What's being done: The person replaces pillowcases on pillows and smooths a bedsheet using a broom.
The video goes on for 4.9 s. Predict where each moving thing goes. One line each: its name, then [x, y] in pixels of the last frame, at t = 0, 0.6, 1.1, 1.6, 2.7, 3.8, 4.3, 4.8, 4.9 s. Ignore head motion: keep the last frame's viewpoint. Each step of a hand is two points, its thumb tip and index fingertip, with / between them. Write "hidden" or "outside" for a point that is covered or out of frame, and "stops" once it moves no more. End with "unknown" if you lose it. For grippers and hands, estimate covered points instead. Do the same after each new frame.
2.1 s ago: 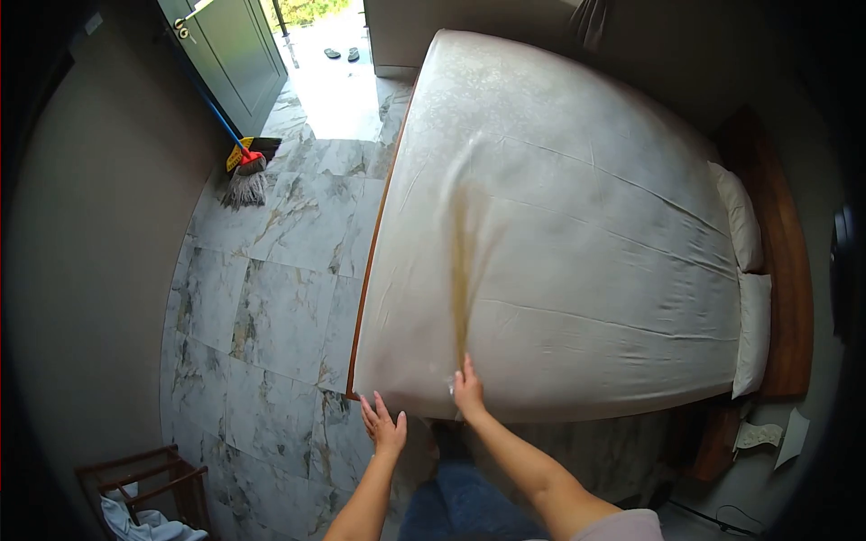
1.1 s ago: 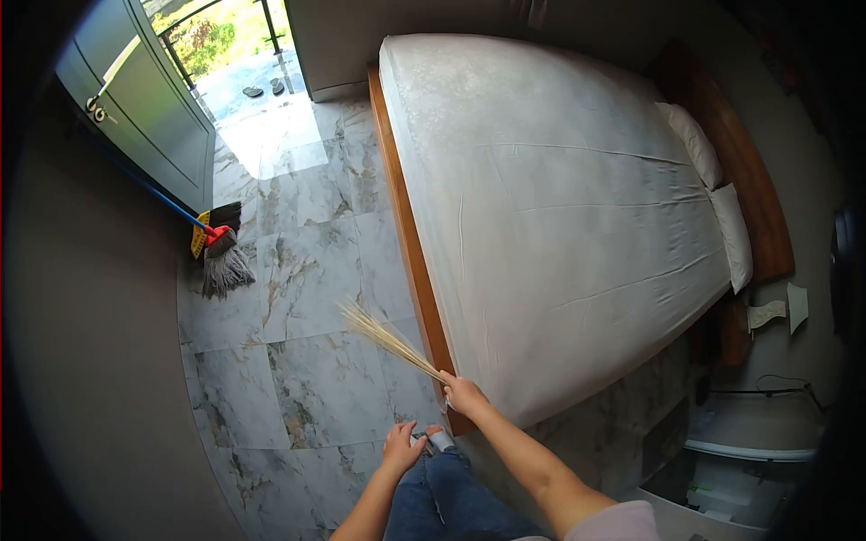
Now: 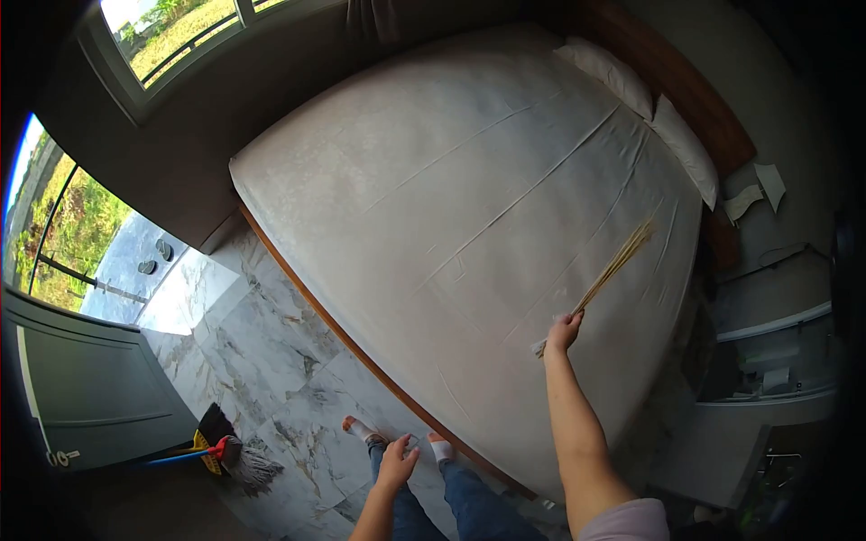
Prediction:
straw stick broom: [599, 283] [521, 213] [383, 135] [383, 113] [280, 165] [406, 212] [498, 319] [538, 327] [492, 261]
left hand: [418, 450]/[408, 435] [317, 381]/[314, 366] [310, 258]/[302, 227] [295, 258]/[287, 230] [216, 194]/[210, 197] unknown
right hand: [567, 313]/[578, 307] [492, 266]/[502, 257] [411, 202]/[417, 188] [392, 149]/[394, 145] [278, 203]/[285, 191] [344, 265]/[363, 260] [424, 349]/[445, 350] [478, 343]/[497, 347] [435, 306]/[454, 300]

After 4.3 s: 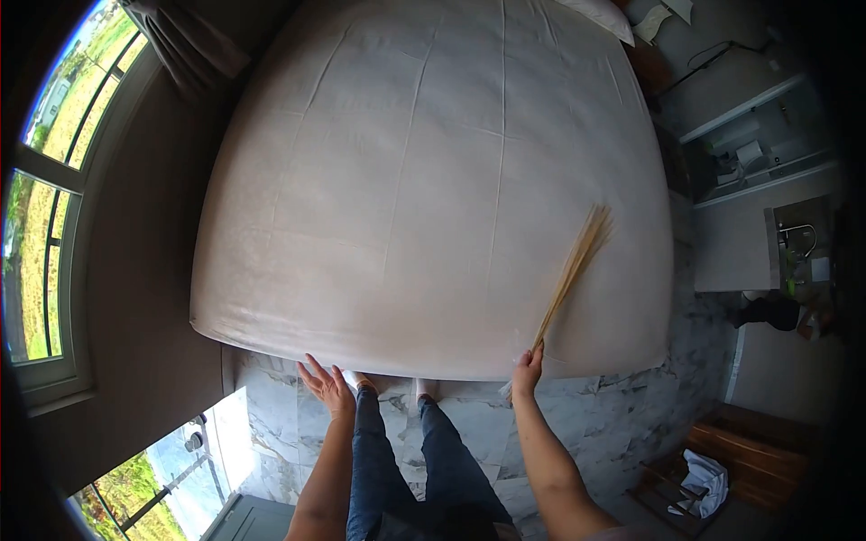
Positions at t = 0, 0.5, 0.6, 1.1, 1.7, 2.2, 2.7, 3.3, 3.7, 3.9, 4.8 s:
straw stick broom: [563, 288] [594, 271] [525, 240] [527, 192] [349, 146] [288, 206] [307, 286] [444, 242] [387, 236] [466, 224] [395, 463]
left hand: [334, 367]/[306, 356] [359, 373]/[329, 362] [354, 374]/[325, 364] unknown
right hand: [525, 353]/[538, 340] [557, 316]/[571, 306] [507, 313]/[517, 295] [508, 227]/[519, 218] [348, 199]/[359, 181] [327, 271]/[325, 251] [372, 332]/[366, 311] [453, 348]/[464, 329] [443, 334]/[444, 310] [462, 304]/[471, 285] [440, 432]/[418, 427]

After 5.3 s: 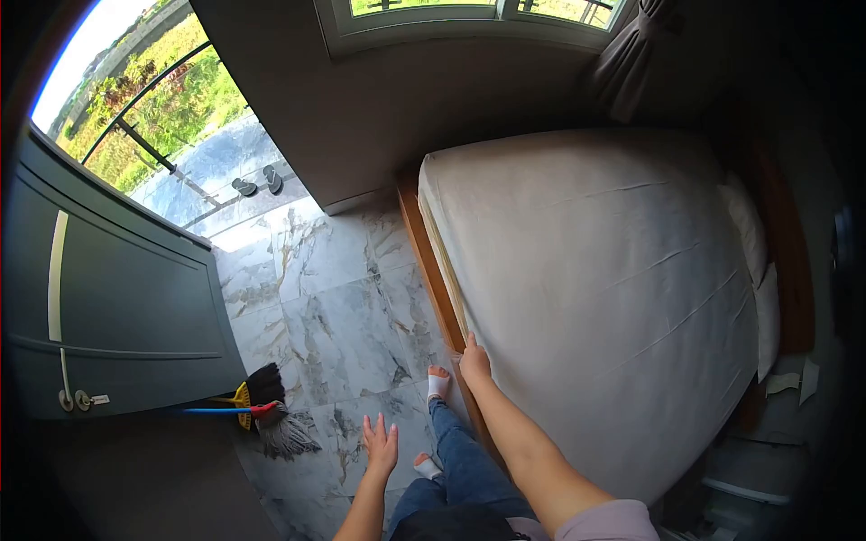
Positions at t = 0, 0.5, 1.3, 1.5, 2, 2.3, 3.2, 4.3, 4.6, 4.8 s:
straw stick broom: [449, 281] [376, 258] [510, 103] hidden hidden hidden hidden hidden hidden hidden
left hand: [395, 428]/[380, 416] [391, 336]/[377, 329] [350, 233]/[339, 217] [356, 241]/[352, 236] [365, 234]/[356, 227] [321, 237]/[299, 230] outside unknown
right hand: [464, 351]/[470, 339] [419, 291]/[414, 277] [484, 113]/[496, 118] [448, 134]/[455, 141] [417, 130]/[437, 130] [334, 156]/[343, 141] outside unknown

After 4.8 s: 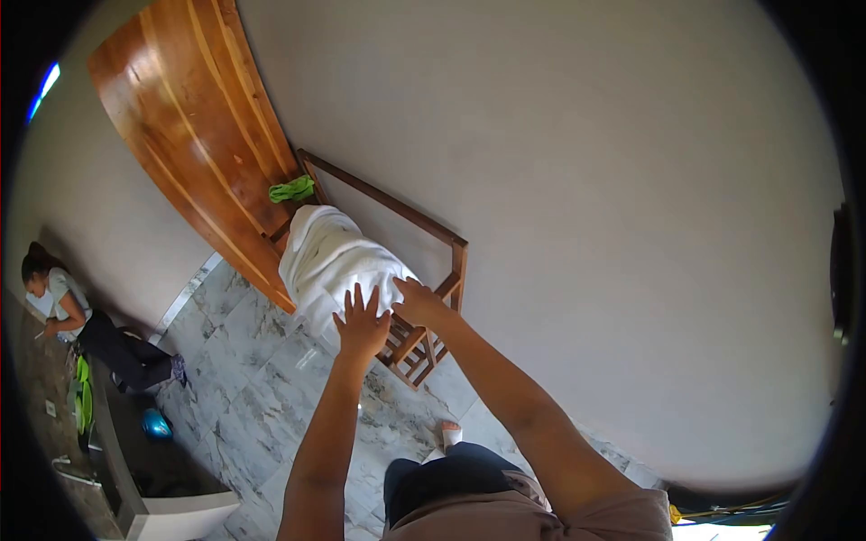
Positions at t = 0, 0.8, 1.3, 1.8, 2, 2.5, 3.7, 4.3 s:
white towel: [315, 241] [322, 244] [300, 220] [489, 433] [561, 534] outside hidden hidden
white towel: [355, 275] [360, 297] [359, 284] outside outside hidden hidden hidden
left hand: [388, 317]/[376, 290] [332, 229]/[303, 217] [249, 210]/[269, 209] [441, 515]/[518, 495] outside outside unknown
right hand: [394, 311]/[395, 280] [359, 260]/[360, 244] [349, 272]/[344, 244] unknown

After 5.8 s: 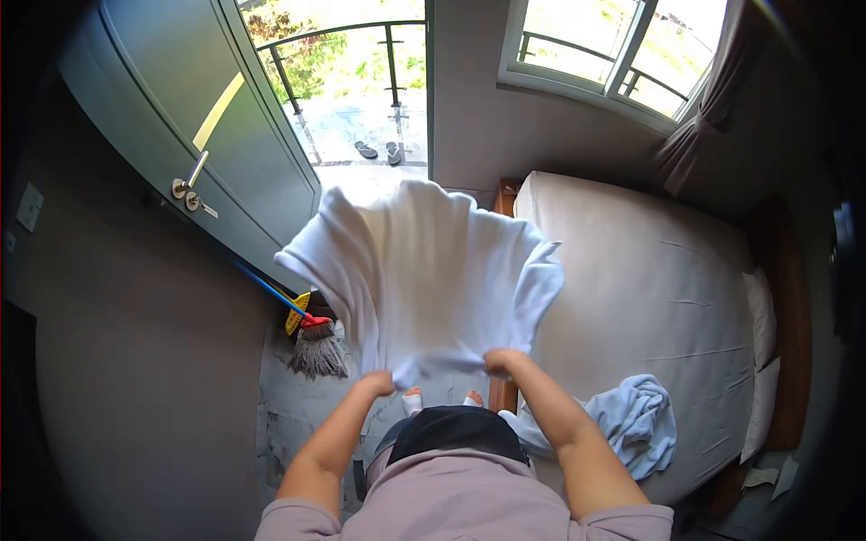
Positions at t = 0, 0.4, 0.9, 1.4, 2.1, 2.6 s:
white towel: [426, 277] [442, 363] [377, 266] [280, 236] [354, 309] [505, 301]
left hand: [383, 385]/[383, 378] [422, 388]/[424, 362] [311, 246]/[340, 224] [156, 226]/[183, 187] [212, 277]/[225, 275] [341, 284]/[338, 277]
right hand: [485, 353]/[484, 342] [449, 313]/[443, 309] [481, 277]/[486, 275] [422, 280]/[413, 284] [519, 241]/[493, 242] [644, 304]/[638, 282]

